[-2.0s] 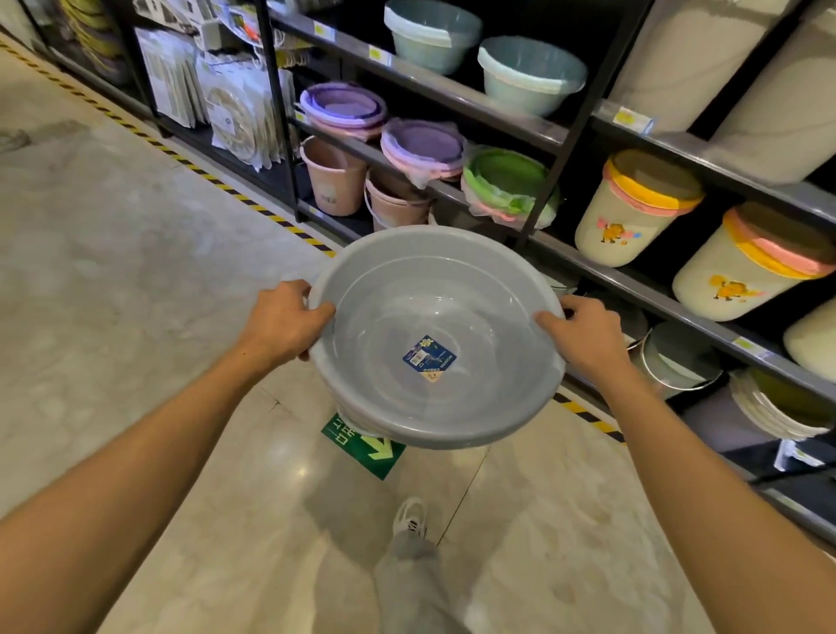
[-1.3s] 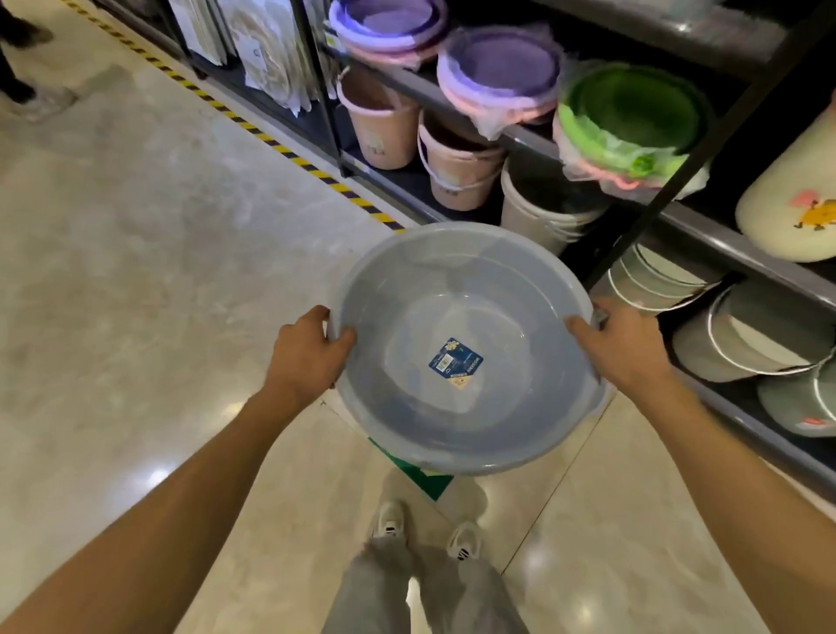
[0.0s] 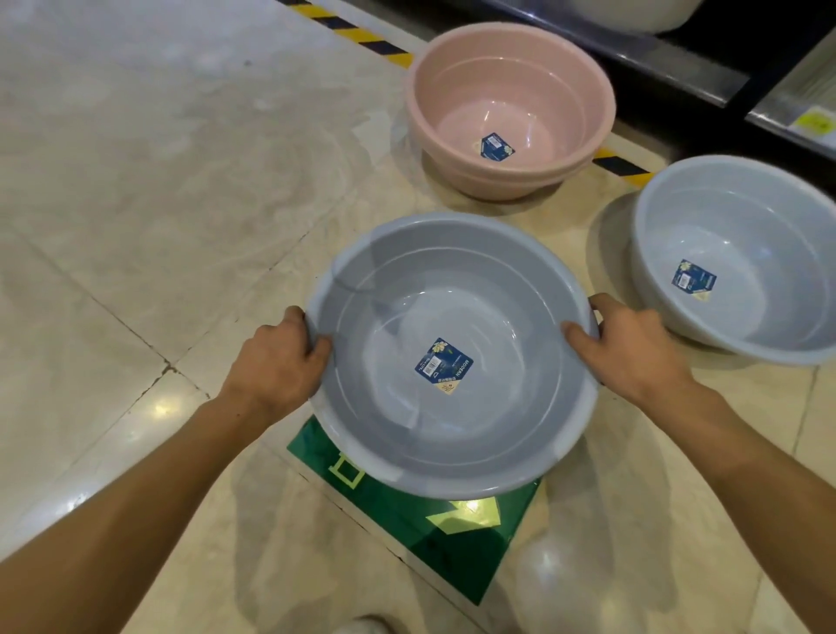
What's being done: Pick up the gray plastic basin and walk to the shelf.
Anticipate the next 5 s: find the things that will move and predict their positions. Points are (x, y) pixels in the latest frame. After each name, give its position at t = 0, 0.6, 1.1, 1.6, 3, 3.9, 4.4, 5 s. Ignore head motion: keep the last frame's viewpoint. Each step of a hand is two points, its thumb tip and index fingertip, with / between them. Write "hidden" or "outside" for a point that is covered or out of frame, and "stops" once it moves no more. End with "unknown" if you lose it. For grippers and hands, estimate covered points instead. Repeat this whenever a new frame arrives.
gray plastic basin: (451, 354) (455, 342) hidden hidden hidden (779, 232) (748, 254) (756, 251)
left hand: (331, 331)/(308, 341) (338, 319)/(315, 309) unknown

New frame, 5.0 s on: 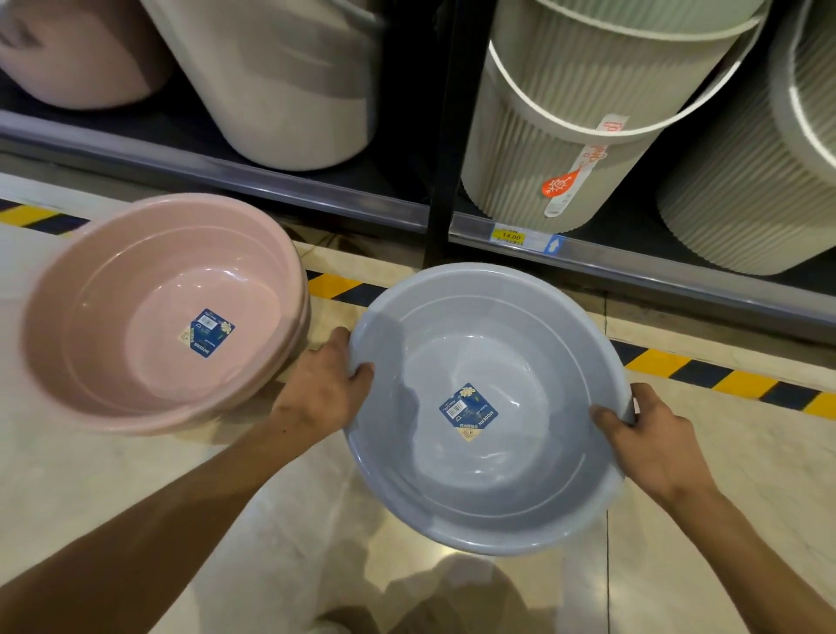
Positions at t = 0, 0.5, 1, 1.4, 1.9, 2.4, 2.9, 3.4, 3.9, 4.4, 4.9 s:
gray plastic basin: (487, 407) (494, 291) hidden hidden hidden hidden hidden outside (137, 281) (156, 293) (164, 305)
left hand: (369, 358)/(350, 352) (263, 216)/(240, 220) unknown
right hand: (595, 407)/(610, 400) (697, 257)/(706, 231) unknown

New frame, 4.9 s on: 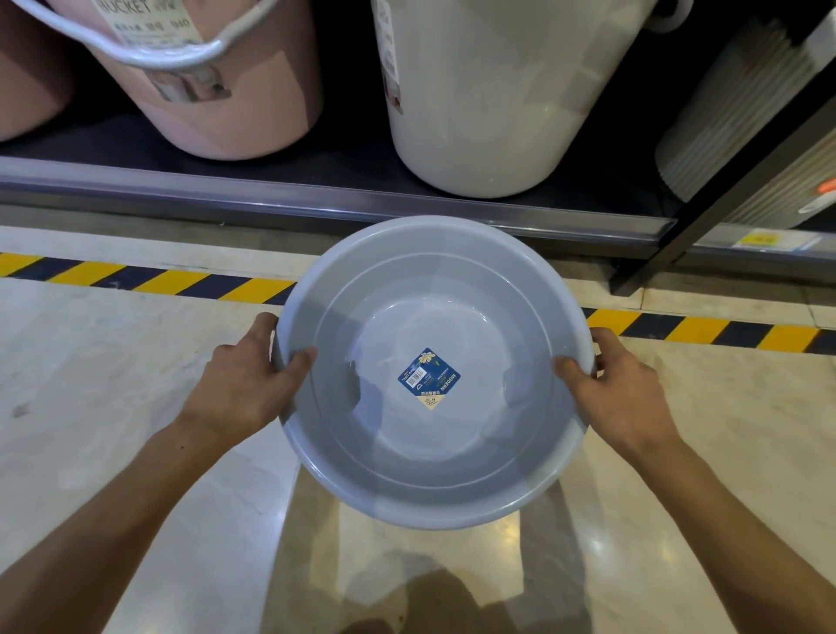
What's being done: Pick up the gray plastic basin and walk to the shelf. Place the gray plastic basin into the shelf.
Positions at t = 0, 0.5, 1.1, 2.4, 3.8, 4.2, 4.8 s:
left hand: (313, 348)/(288, 342) (293, 363)/(290, 330) unknown

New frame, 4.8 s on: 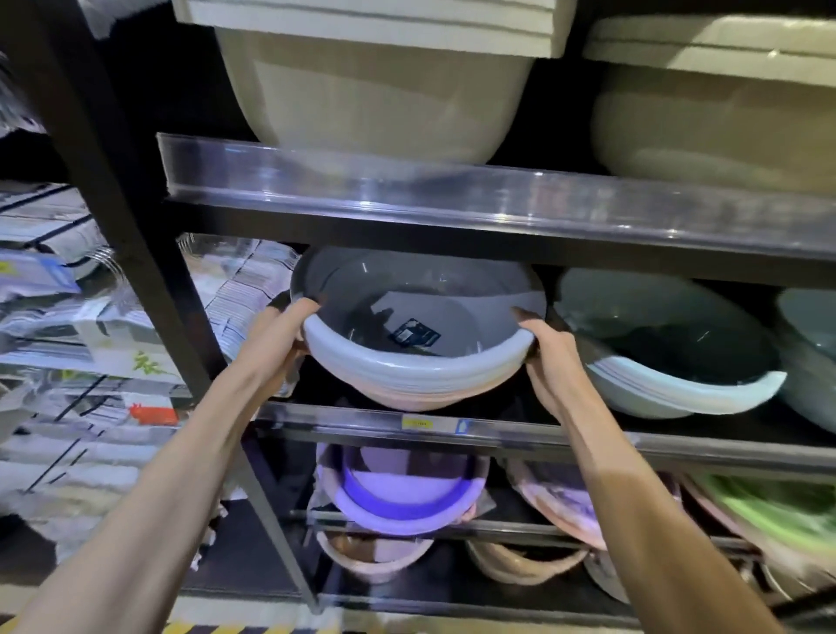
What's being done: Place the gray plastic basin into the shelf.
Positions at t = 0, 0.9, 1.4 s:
pink plastic basin: (418, 399) (418, 381) (418, 374)
left hand: (315, 304)/(311, 320) (352, 342)/(333, 335) (377, 353)/(361, 320)
right hand: (515, 320)/(513, 327) (493, 346)/(504, 323) (460, 363)/(497, 336)

